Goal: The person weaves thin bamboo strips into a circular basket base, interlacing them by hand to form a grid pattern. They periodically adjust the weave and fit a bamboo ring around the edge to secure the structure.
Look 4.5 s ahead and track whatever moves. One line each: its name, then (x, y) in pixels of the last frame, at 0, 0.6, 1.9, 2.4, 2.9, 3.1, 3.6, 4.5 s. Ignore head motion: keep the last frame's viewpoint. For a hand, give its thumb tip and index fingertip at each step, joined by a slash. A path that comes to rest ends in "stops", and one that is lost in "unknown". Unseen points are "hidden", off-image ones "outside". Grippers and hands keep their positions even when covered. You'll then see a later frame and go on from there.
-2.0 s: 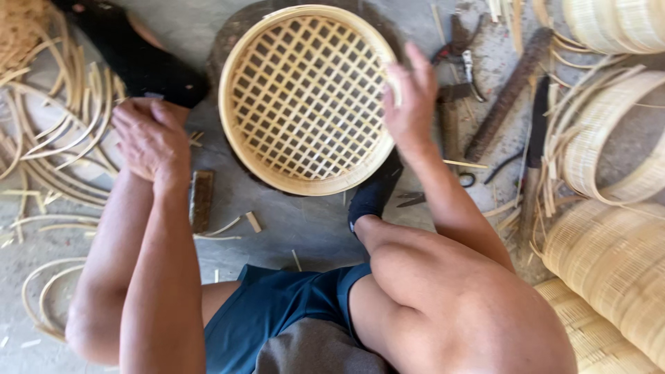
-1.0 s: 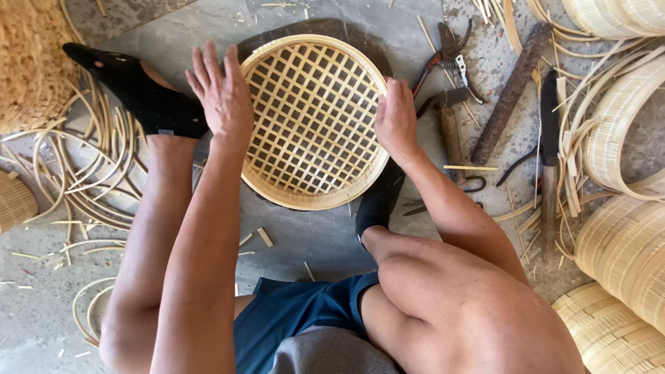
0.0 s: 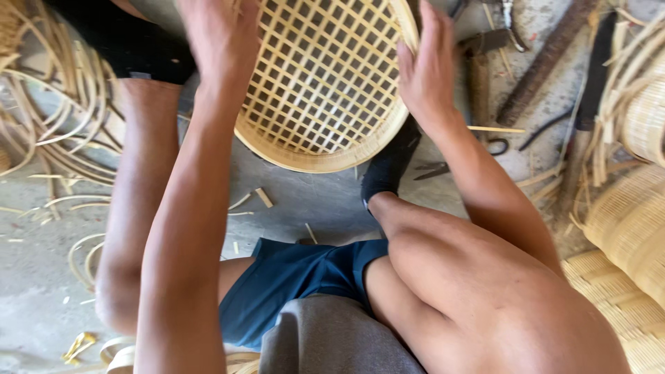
round bamboo steamer basket: (320, 68) (300, 60) (337, 83) (321, 77) (314, 71) (331, 90) (298, 68) (298, 68)
woven bamboo lattice disc: hidden hidden outside outside outside outside (279, 66) (283, 66)
left hand: (232, 6)/outside (320, 174)/(300, 155) (136, 138)/(142, 135) outside outside outside (298, 107)/(295, 115) (92, 93)/(80, 87)
right hand: (405, 48)/(415, 20) (363, 132)/(359, 134) (382, 92)/(378, 71) (384, 104)/(374, 88) (377, 95)/(364, 80) (377, 99)/(367, 83) (306, 94)/(314, 62) (313, 63)/(302, 38)

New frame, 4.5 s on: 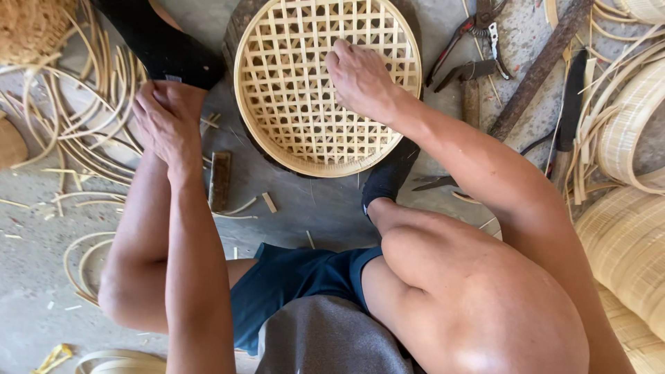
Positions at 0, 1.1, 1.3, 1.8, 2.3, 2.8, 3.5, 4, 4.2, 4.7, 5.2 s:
woven bamboo lattice disc: (327, 79) (330, 93) (333, 86) (333, 61) (331, 81) (331, 82) (329, 82) (326, 78) (328, 82) (329, 86) (339, 70)
left hand: (165, 88)/(155, 83) (179, 88)/(152, 84) (244, 110)/(208, 76) (262, 123)/(269, 105) (178, 83)/(158, 76) (181, 80)/(157, 74) (179, 80)/(155, 76) (178, 88)/(156, 79) (181, 90)/(157, 79) (183, 82)/(160, 79) (263, 118)/(274, 108)
right hand: (347, 83)/(341, 61) (348, 98)/(340, 75) (357, 101)/(355, 81) (350, 89)/(368, 66) (346, 79)/(337, 63) (343, 88)/(337, 66) (338, 90)/(337, 69) (341, 82)/(333, 70) (344, 80)/(335, 65) (345, 90)/(339, 70) (357, 101)/(366, 81)

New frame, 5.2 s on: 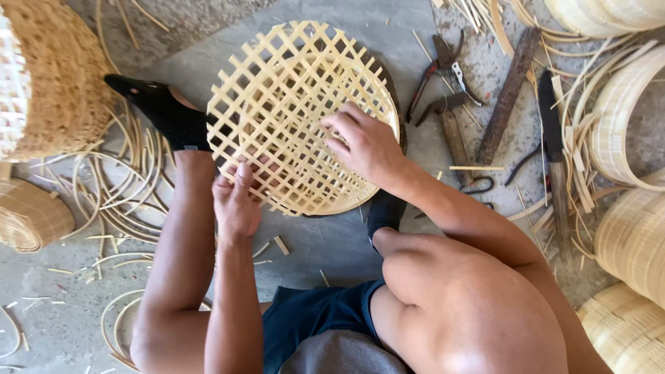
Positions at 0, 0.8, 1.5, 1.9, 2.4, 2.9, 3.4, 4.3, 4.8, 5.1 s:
round bamboo steamer basket: (318, 135) (318, 135) (318, 135) (318, 135) (318, 135) (305, 125) (308, 131) (307, 134) (310, 135) (303, 134)
woven bamboo lattice disc: (298, 117) (313, 128) (313, 130) (311, 132) (309, 133) (306, 125) (309, 129) (309, 134) (311, 134) (305, 133)
left hand: (243, 166)/(253, 155) (180, 157)/(169, 153) (177, 157)/(167, 158) (178, 154)/(168, 157) (178, 161)/(174, 155) (349, 200)/(338, 196) (343, 200)/(334, 195) (275, 96)/(234, 53) unknown
right hand: (323, 139)/(326, 122) (325, 134)/(315, 117) (323, 137)/(316, 122) (317, 145)/(315, 130) (454, 86)/(454, 79) (384, 116)/(392, 98) (381, 115)/(387, 98) (376, 116)/(384, 99) (374, 110)/(382, 90) (331, 171)/(316, 166)

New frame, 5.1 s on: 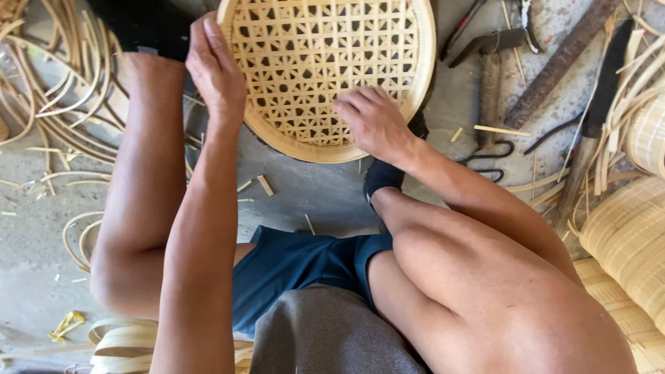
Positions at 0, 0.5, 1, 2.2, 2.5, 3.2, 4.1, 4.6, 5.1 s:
round bamboo steamer basket: (325, 58) (332, 50) (330, 46) (341, 48) (333, 61) (332, 49) (334, 45) (333, 47) (315, 76)
woven bamboo lattice disc: (325, 56) (333, 50) (330, 46) (341, 48) (333, 61) (332, 51) (334, 49) (333, 52) (315, 85)
left hand: (209, 26)/(220, 18) (203, 22)/(221, 22) (250, 37)/(229, 8) (248, 29)/(229, 1) (245, 14)/outside outside outside outside outside
right hand: (352, 114)/(335, 104) (348, 120)/(339, 115) (347, 114)/(340, 112) (355, 106)/(345, 105) (348, 110)/(342, 108) (346, 80)/(341, 90) (351, 85)/(343, 91) (350, 84)/(343, 91) outside

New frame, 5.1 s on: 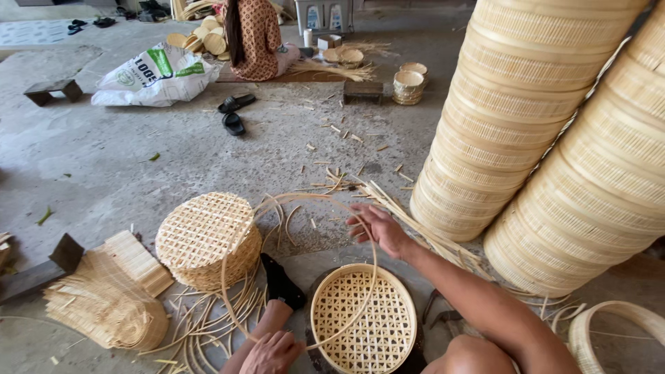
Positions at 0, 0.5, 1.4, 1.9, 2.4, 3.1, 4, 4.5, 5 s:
long bamboo strip curled into a hoop: (299, 272) (312, 249) (325, 284) (297, 280) (293, 243) (339, 266) (370, 259) (334, 254) (449, 310)
red-handled pruning shears: (436, 298) (436, 298) (436, 298) (436, 298) (436, 298) (436, 298) (466, 264) (477, 251) (394, 267)
left hand: (271, 267)/(281, 262) (261, 315)/(268, 305) (257, 319)/(267, 311) (225, 287)/(231, 279) (217, 266)/(222, 259) (284, 277)/(287, 264) (303, 234)/(306, 229) (301, 244)/(305, 242) (383, 249)/(383, 246)
right hand: (366, 212)/(353, 214) (379, 214)/(370, 216) (374, 228)/(376, 225) (390, 216)/(384, 207) (401, 212)/(397, 196) (398, 226)/(389, 215) (457, 251)/(460, 264) (459, 256)/(475, 250) (397, 279)/(399, 262)

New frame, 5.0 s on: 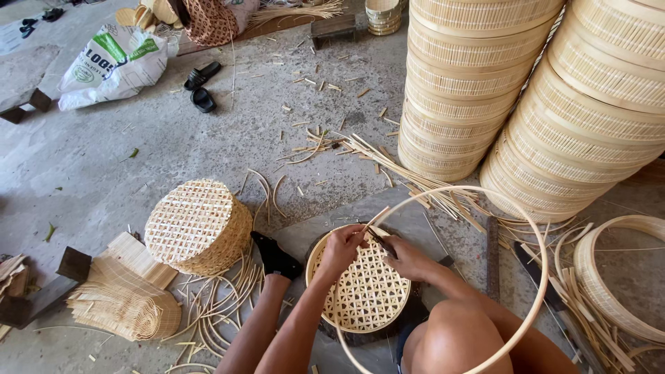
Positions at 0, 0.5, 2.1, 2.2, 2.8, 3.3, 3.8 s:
long bamboo strip curled into a hoop: (441, 286) (435, 308) (346, 230) (329, 243) (344, 262) (346, 260) (349, 260)
red-handled pruning shears: (382, 244) (373, 233) (420, 231) stops
left hand: (362, 234)/(364, 229) (348, 234)/(353, 226) (302, 240)/(301, 234) (301, 239)/(300, 235) (300, 245)/(297, 238) (303, 243)/(300, 233) (323, 233)/(309, 229)
right hand: (385, 258)/(386, 239) (371, 251)/(371, 235) unknown

